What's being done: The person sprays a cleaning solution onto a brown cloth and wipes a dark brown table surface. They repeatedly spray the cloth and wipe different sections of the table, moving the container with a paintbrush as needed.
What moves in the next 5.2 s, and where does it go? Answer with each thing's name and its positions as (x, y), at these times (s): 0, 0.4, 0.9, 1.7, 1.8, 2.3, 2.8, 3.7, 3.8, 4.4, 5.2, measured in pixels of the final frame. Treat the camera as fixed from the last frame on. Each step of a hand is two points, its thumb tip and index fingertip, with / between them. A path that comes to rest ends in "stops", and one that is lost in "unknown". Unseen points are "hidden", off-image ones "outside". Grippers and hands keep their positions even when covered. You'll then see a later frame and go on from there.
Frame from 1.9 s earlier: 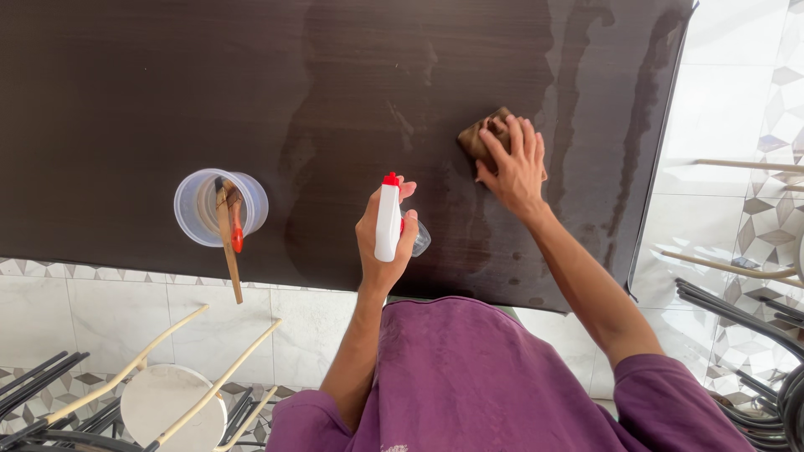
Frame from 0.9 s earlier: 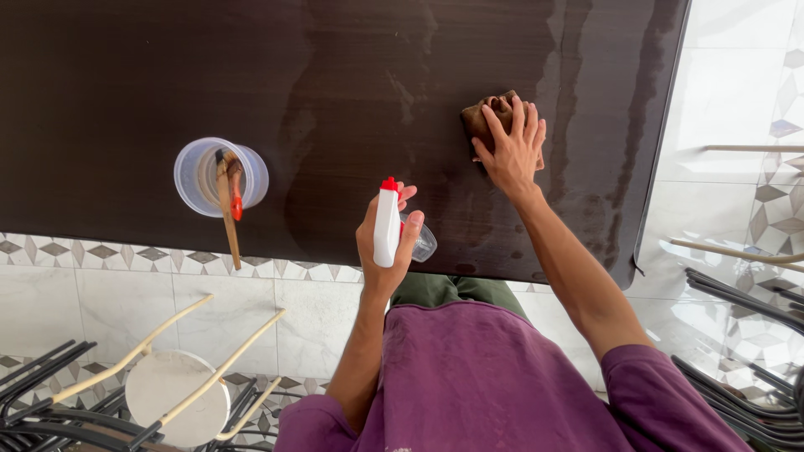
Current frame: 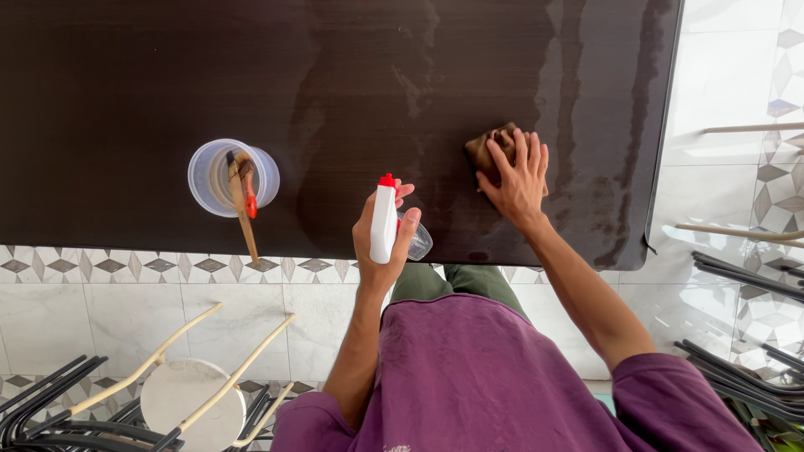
brown cloth: (499, 153) (481, 159) (513, 167) (525, 186) (522, 180) (502, 208) (485, 199) (529, 226) (533, 227) (532, 220) (544, 218)
spray bottle with white and red head: (387, 226) (395, 225) (410, 225) (419, 226) (420, 226) (421, 227) (428, 230) (435, 233) stops
left hand: (416, 209)/(395, 180) (426, 209)/(408, 181) (442, 213)/(425, 185) (449, 217)/(434, 186) (449, 217)/(434, 188) (445, 218)/(437, 185) (450, 223)/(446, 190) (468, 228)/(455, 196) stops
right hand: (478, 176)/(489, 141) (459, 181)/(469, 148) (493, 184)/(511, 151) (503, 201)/(521, 172) (498, 192)/(517, 164) (483, 229)/(494, 200) (462, 215)/(474, 187) (524, 234)/(540, 211) (529, 235)/(546, 213) (500, 223)/(534, 200) (516, 217)/(539, 194)

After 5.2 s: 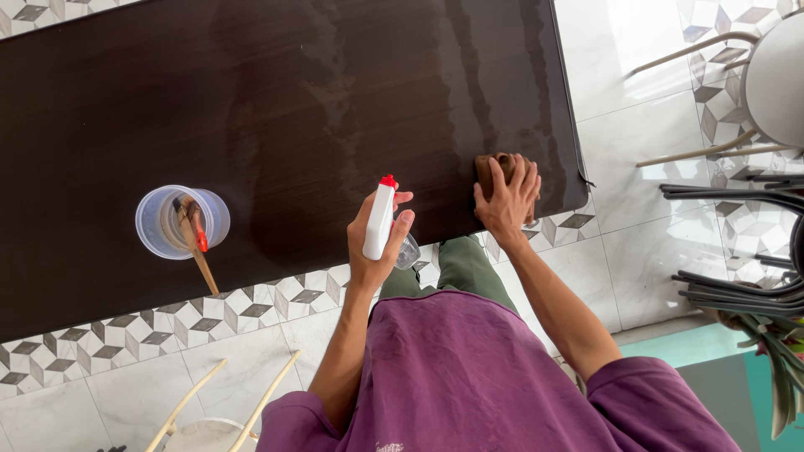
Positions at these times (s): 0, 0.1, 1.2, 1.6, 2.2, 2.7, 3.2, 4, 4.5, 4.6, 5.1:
brown cloth: (501, 182) (491, 175) (463, 153) (470, 172) (450, 136) (457, 163) (454, 120) (467, 110) (431, 111) (435, 117) (451, 67)
spray bottle with white and red head: (382, 223) (382, 225) (382, 219) (381, 221) (375, 228) (372, 223) (369, 216) (367, 203) (358, 191) (359, 185) (358, 170)
left hand: (410, 211)/(395, 186) (411, 210)/(395, 184) (407, 204)/(389, 181) (407, 203)/(387, 180) (399, 206)/(377, 183) (398, 202)/(377, 181) (394, 196)/(372, 174) (392, 183)/(372, 162) (383, 170)/(362, 150) (380, 164)/(360, 144) (380, 149)/(360, 129)
right hand: (475, 188)/(490, 160) (459, 183)/(477, 154) (438, 161)/(447, 136) (461, 177)/(464, 154) (426, 141)/(431, 115) (434, 178)/(443, 145) (423, 130)/(436, 94) (438, 122)/(453, 83) (407, 133)/(410, 95) (413, 137)/(417, 100) (420, 78)/(435, 41)

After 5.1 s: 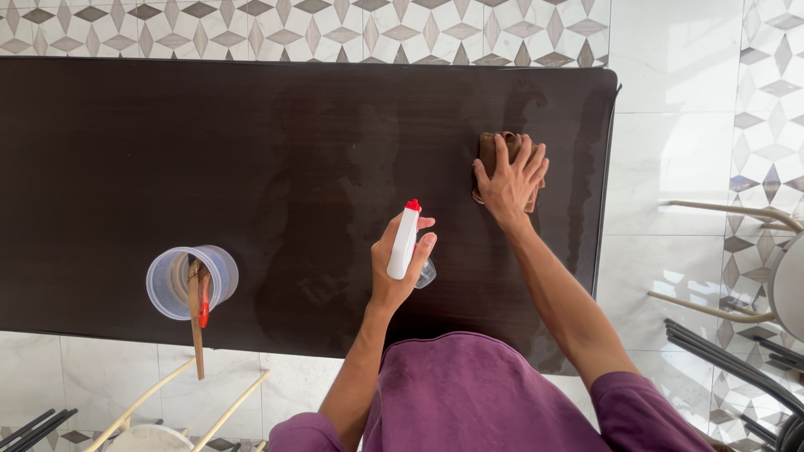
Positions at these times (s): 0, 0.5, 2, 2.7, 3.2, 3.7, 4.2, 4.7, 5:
brown cloth: (506, 163) (499, 176) (484, 113) (512, 97) (468, 128) (489, 181) (482, 252) (495, 279) (492, 283)
spray bottle with white and red head: (406, 246) (401, 237) (397, 221) (389, 229) (385, 235) (401, 252) (429, 275) (436, 295) (438, 298)
left hand: (432, 234)/(418, 209) (428, 225)/(412, 201) (424, 209)/(409, 186) (417, 216)/(402, 193) (412, 221)/(397, 198) (429, 241)/(411, 212) (462, 272)/(436, 238) (468, 292)/(449, 260) (468, 297)/(451, 265)
right hand: (476, 164)/(499, 137) (472, 186)/(489, 156) (451, 124)/(467, 92) (479, 95)/(510, 68) (443, 147)/(449, 112) (477, 179)/(489, 154) (478, 247)/(482, 216) (515, 270)/(504, 243) (521, 267)/(488, 257)

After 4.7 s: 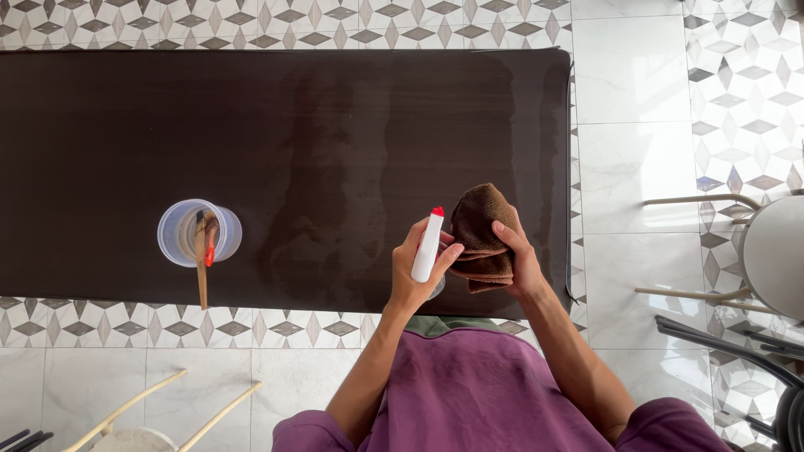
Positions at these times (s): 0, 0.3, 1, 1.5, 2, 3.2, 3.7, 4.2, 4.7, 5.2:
brown cloth: (482, 234) (480, 240) (465, 244) (458, 242) (475, 222) (483, 200) (483, 205) (487, 212) (496, 219) (510, 233)
spray bottle with white and red head: (428, 250) (430, 252) (420, 251) (417, 249) (417, 257) (407, 262) (410, 261) (416, 260) (428, 265) (432, 272)
left hand: (458, 244)/(440, 217) (458, 248)/(442, 220) (450, 250)/(429, 219) (447, 246)/(426, 218) (446, 254)/(434, 228) (431, 262)/(437, 251) (434, 263)/(438, 255) (442, 259)/(444, 251) (453, 264)/(459, 251) (454, 270)/(457, 255)
right hand: (500, 221)/(489, 205) (506, 225)/(476, 224) (494, 228)/(472, 220) (460, 258)/(471, 217) (491, 228)/(496, 195) (510, 200)/(503, 170) (508, 207)/(501, 176) (510, 214)/(503, 182) (522, 221)/(515, 189) (527, 235)/(527, 205)

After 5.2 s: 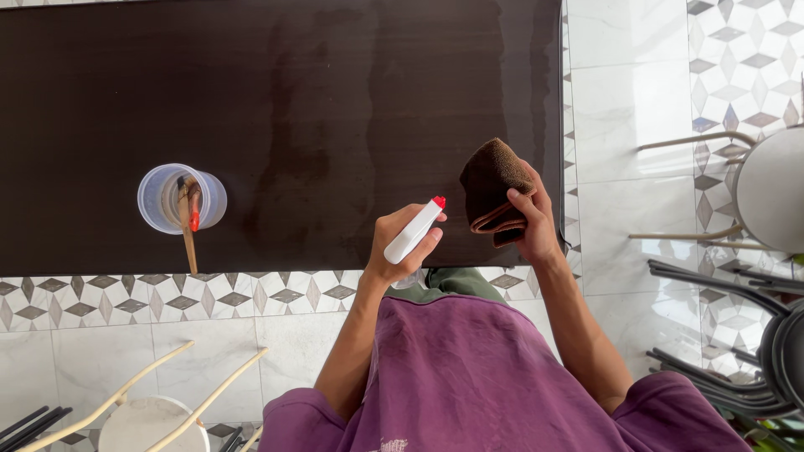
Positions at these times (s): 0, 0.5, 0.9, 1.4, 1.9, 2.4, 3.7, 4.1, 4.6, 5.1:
brown cloth: (495, 190) (531, 211) (574, 211) (544, 198) (539, 193) (517, 216) (517, 168) (475, 194) (483, 184) (471, 213)
spray bottle with white and red head: (413, 234) (417, 235) (422, 242) (411, 234) (403, 232) (404, 230) (391, 220) stops
left hand: (437, 230)/(439, 215) (441, 230)/(443, 216) (445, 240)/(450, 226) (437, 228)/(440, 216) (428, 225)/(430, 211) (431, 224)/(432, 210) (416, 216)/(407, 191) (413, 209)/(404, 188) (411, 214)/(402, 191) (417, 214)/(409, 193)
right hand: (512, 191)/(512, 160) (538, 222)/(553, 192) (567, 225)/(591, 198) (513, 212)/(543, 193) (516, 194)/(537, 176) (500, 229)/(512, 205) (495, 172)/(509, 150) (459, 216)/(459, 188) (459, 193)/(469, 168) (453, 230)/(458, 206)

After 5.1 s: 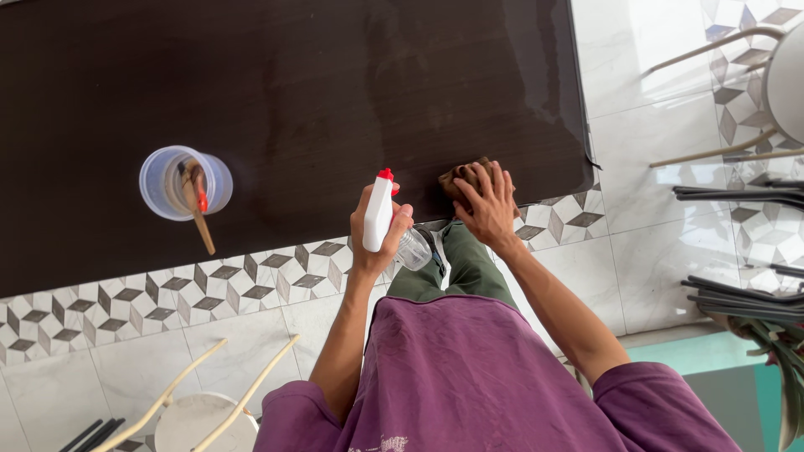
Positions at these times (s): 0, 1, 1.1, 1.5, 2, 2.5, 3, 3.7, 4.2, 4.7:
brown cloth: (472, 185) (545, 143) (540, 133) (505, 148) (526, 131) (488, 118) (522, 102) (510, 108) (528, 54) (509, 81)
spray bottle with white and red head: (381, 217) (392, 197) (391, 194) (411, 178) (408, 178) (400, 176) (399, 174) (400, 166) (402, 163) (406, 154)
left hand: (409, 206)/(397, 185) (419, 185)/(406, 164) (422, 183)/(404, 160) (445, 171)/(410, 142) (436, 165)/(408, 141) (426, 162)/(403, 135) (427, 159)/(402, 130) (428, 155)/(402, 128) (431, 150)/(405, 123) (433, 141)/(402, 107)
right hand: (456, 205)/(457, 180) (527, 139)/(551, 121) (520, 131)/(544, 110) (478, 161)/(492, 131) (504, 135)/(528, 110) (463, 135)/(474, 103) (501, 109)/(518, 82) (489, 123)/(501, 91) (497, 58)/(525, 28) (483, 98)/(500, 61)

